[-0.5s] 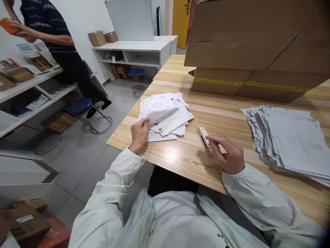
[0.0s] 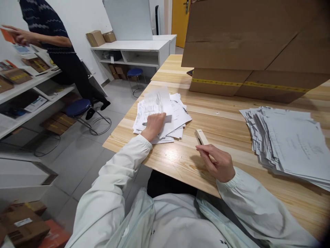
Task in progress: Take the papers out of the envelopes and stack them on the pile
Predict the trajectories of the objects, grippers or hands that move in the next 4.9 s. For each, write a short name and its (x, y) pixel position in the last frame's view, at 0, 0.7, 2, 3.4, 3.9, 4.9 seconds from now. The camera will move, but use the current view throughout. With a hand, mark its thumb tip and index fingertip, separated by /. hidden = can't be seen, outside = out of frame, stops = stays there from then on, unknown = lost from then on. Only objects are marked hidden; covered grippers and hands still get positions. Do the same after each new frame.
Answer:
printed form with oval stamp: (156, 107) (160, 121) (145, 99) (154, 116) stops
handwritten sheets with small drawings: hidden hidden (169, 139) (182, 156) (177, 162) (177, 163)
left hand: (162, 117)/(164, 118) (157, 136)/(165, 133) (156, 117)/(156, 119) (177, 156)/(164, 138) (184, 158)/(175, 150) (185, 159)/(176, 149)
right hand: (202, 152)/(196, 149) (200, 153)/(194, 150) (180, 147)/(180, 141) (192, 157)/(192, 144) (180, 173)/(182, 147) unknown

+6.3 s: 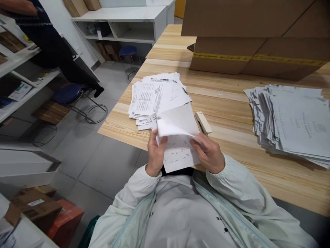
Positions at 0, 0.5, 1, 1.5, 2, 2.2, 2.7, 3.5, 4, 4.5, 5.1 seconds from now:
handwritten sheets with small drawings: (178, 140) (191, 134) (200, 127) (180, 132) (192, 138) (187, 136) (197, 143) (231, 160) (232, 168) (229, 169) (197, 142)
left hand: (165, 136)/(161, 127) (161, 135)/(165, 130) (158, 133)/(163, 129) (161, 136)/(168, 131) (170, 136)/(176, 129) (170, 135)/(174, 127) (180, 144)/(165, 122) (209, 156)/(213, 149) (207, 153)/(212, 147) (206, 152)/(212, 147) (181, 147)/(181, 145)
right hand: (192, 142)/(185, 137) (204, 135)/(199, 137) unknown

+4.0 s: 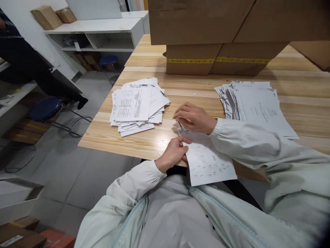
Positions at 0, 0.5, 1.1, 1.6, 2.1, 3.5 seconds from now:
printed form with oval stamp: (132, 104) (132, 104) (132, 104) (132, 104) (133, 104) (172, 151)
handwritten sheets with small drawings: (207, 158) (205, 160) (173, 140) (203, 126) (246, 106) (246, 106)
cream stapler: (181, 124) hidden hidden (186, 111) stops
left hand: (187, 149)/(191, 143) (187, 149)/(191, 143) (160, 147)/(161, 146) (153, 128)/(154, 125) (140, 116)/(141, 116) (147, 116)/(144, 109)
right hand: (177, 118)/(176, 120) (169, 120)/(168, 124) (199, 119)/(190, 116) unknown

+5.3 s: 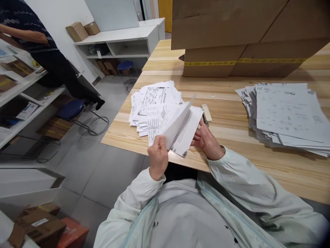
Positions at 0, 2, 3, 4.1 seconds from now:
text sheets with black-smudged edges: (181, 129) (196, 138) (218, 132) (235, 160)
left hand: (162, 138)/(165, 145) (163, 131)/(168, 127) (200, 135)/(192, 134) (214, 156)/(209, 135)
right hand: (199, 126)/(196, 116) (209, 130)/(207, 136) (207, 140)/(213, 135) (241, 156)/(235, 162)

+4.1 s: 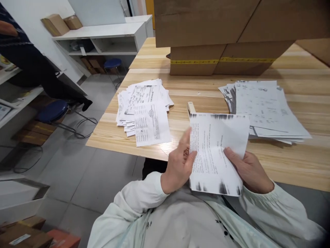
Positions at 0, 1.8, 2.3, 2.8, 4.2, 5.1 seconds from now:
printed form with oval stamp: (152, 124) (152, 124) (152, 124) (152, 123) (176, 150) (177, 148)
text sheets with black-smudged edges: (217, 153) (214, 153) (237, 129) (259, 105) stops
left hand: (197, 150)/(193, 131) (194, 154)/(199, 145) (187, 150)/(192, 138) (159, 144)/(155, 133) (152, 116)/(150, 109) (147, 108)/(147, 110)
right hand: (222, 148)/(218, 155) (194, 90)/(193, 88) unknown

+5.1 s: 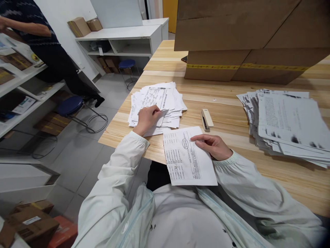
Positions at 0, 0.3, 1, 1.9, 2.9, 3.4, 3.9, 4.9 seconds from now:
printed form with oval stamp: (189, 156) (188, 157) (189, 157) hidden (172, 140) (172, 112) (183, 88) hidden
densely printed form with barcode: (156, 101) (157, 101) (157, 100) (181, 144) (186, 143) (188, 143) (202, 121) (197, 129)
left hand: (160, 112)/(159, 113) (163, 116)/(160, 112) (157, 112)/(158, 113) (184, 168)/(185, 158) (153, 130)/(160, 123) (172, 131)/(179, 127) (177, 131)/(181, 129) (184, 132)/(181, 126)
right hand: (194, 142)/(191, 141) (194, 143)/(190, 142) (195, 143)/(191, 142) (191, 137)/(190, 136) unknown

